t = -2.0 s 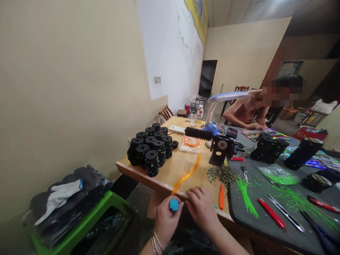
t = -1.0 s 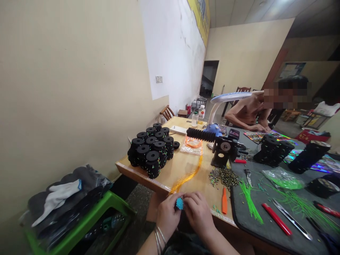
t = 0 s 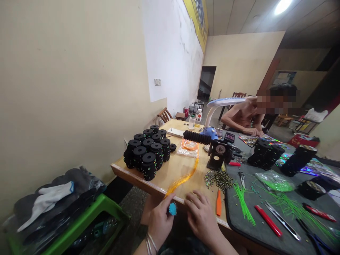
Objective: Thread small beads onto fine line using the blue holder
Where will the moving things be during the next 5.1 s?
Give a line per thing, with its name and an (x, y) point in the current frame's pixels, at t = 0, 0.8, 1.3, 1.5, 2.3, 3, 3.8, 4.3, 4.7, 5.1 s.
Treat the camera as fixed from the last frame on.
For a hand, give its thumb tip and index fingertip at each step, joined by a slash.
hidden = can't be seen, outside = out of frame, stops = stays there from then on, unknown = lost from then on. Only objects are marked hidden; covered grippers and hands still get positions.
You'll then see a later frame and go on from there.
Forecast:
blue bead holder: (173, 209) (154, 220) (164, 215) (187, 207) (203, 198) (195, 187) hidden hidden (197, 192) (190, 189)
fine line with green loop: hidden hidden hidden hidden (211, 211) (202, 216) hidden hidden (200, 214) (201, 216)
left hand: (168, 211)/(176, 195) (160, 216)/(163, 211) (175, 211)/(177, 204) (194, 205)/(196, 195) (210, 199)/(211, 197) (206, 189)/(205, 189) unknown
right hand: (193, 212)/(184, 202) (190, 206)/(186, 207) (194, 205)/(191, 206) (203, 203)/(200, 205) (223, 192)/(218, 196) (219, 192)/(219, 199) (215, 197)/(214, 201) (215, 197)/(218, 203) (222, 195)/(219, 200) (226, 194)/(224, 198)

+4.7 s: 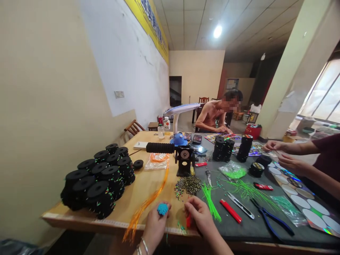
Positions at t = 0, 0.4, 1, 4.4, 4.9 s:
blue bead holder: (163, 209) (154, 209) (152, 207) hidden hidden
left hand: (173, 204)/(171, 211) (166, 202)/(167, 208) (165, 202)/(167, 206) unknown
right hand: (186, 202)/(187, 208) (190, 200)/(191, 204) (190, 200)/(191, 204) (193, 205)/(189, 206) (194, 205)/(191, 206)

